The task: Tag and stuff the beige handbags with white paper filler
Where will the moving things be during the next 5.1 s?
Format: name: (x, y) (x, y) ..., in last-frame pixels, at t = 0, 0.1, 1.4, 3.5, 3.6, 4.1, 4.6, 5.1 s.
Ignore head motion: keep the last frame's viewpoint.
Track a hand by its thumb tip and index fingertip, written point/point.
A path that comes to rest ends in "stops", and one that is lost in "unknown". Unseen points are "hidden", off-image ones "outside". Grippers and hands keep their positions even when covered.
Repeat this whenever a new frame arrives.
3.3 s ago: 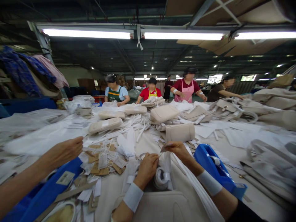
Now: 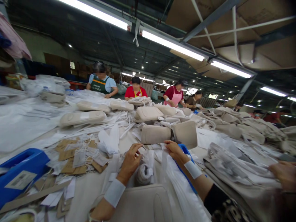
beige handbag: (141, 200) (144, 200) (142, 212) (134, 196) (135, 197) (136, 212) (137, 221) (135, 218)
translucent white paper strip: (173, 179) (171, 175) (166, 178) hidden hidden (120, 145) (129, 150) (133, 153)
left hand: (141, 155)/(144, 146) (142, 155)/(143, 141) (135, 155)/(135, 159) (124, 154)/(129, 154) (127, 155)/(129, 155) (125, 149)/(126, 148) (130, 150)/(128, 146) (133, 152)/(129, 148)
right hand: (160, 138)/(160, 139) (155, 142)/(156, 140) (169, 177)/(167, 176) unknown

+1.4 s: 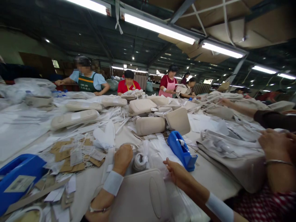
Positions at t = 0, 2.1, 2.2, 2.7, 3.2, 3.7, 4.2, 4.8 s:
beige handbag: (139, 194) (132, 182) (134, 182) (135, 194) (134, 200) (133, 197) (131, 199) (132, 204)
translucent white paper strip: (160, 163) hidden hidden (115, 140) (123, 143) (127, 146) (126, 146) (125, 149)
left hand: (130, 147)/(131, 151) (120, 148)/(125, 147) (122, 148)/(124, 148) (120, 143)/(121, 143) (124, 143)/(121, 140) (126, 145)/(122, 142) (123, 141)/(127, 147) (122, 142)/(127, 143)

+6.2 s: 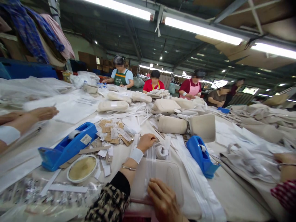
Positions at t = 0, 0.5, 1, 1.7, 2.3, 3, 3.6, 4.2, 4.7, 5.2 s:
translucent white paper strip: (151, 163) (152, 170) (152, 178) (149, 221) (151, 178) (151, 162) (152, 171) (153, 166) (154, 167) (152, 173)
left hand: (156, 138)/(157, 140) (150, 178)/(158, 174) (150, 184)/(158, 175) (150, 193)/(157, 176) (145, 187)/(155, 175) (147, 183)/(155, 168) (147, 179)/(157, 170) (148, 179)/(156, 171) stops
right hand: (154, 194)/(147, 189) (150, 202)/(145, 192) outside outside (155, 172)/(153, 177) (155, 158)/(153, 163) (214, 146)/(211, 145) (217, 152)/(216, 150) (220, 174)/(216, 174) (190, 167)/(191, 175)

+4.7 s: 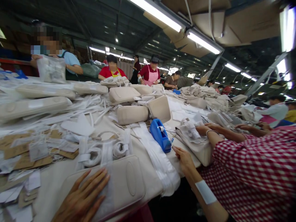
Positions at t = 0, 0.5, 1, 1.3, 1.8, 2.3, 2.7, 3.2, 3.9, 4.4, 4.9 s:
translucent white paper strip: (108, 176) (103, 186) (99, 189) (99, 190) (101, 190) (104, 185) (106, 177) (107, 174) (105, 183) (102, 189) (100, 191)
left hand: (101, 196)/(110, 179) (99, 198)/(107, 181) (98, 199)/(104, 178) (100, 200)/(106, 181) (101, 200)/(107, 182) (99, 200)/(108, 178) (101, 193)/(112, 175) (102, 193)/(112, 175) (98, 196)/(112, 176) (97, 202)/(106, 182) (100, 202)/(108, 179)
right hand: (173, 149)/(171, 149) (145, 158)/(146, 167) (101, 169)/(102, 170) (96, 169)/(98, 168) (102, 165)/(102, 158) (130, 129)/(129, 129) (170, 130)/(169, 133) (168, 133)/(170, 131) (170, 152)/(171, 153) (105, 168)/(105, 172) (98, 170)/(101, 169)

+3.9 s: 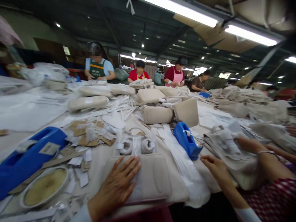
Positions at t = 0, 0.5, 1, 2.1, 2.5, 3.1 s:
beige handbag: (140, 176) (140, 176) (140, 176) (137, 175) (141, 178) (155, 166)
translucent white paper strip: (136, 170) (134, 174) (133, 175) (135, 169) (139, 171) hidden
left hand: (130, 179)/(142, 166) (131, 183)/(137, 169) (133, 184)/(139, 167) (116, 160)/(111, 147) (112, 172)/(110, 152) (165, 146)/(165, 149)
right hand: (199, 157)/(200, 158) (137, 157)/(137, 161) (131, 157)/(133, 158) (166, 161)/(166, 154) (166, 172)/(162, 158) (169, 178)/(166, 161)

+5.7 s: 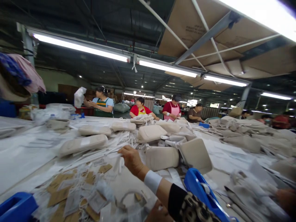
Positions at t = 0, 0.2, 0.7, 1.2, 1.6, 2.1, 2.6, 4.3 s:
beige handbag: (141, 213) outside outside outside outside outside outside outside
white foam sheet: (121, 163) (131, 151) (221, 197) outside outside outside outside hidden
right hand: (122, 154)/(117, 154) (142, 146)/(140, 145) (208, 161)/(206, 154) outside/(184, 221) outside/(167, 217) outside outside outside

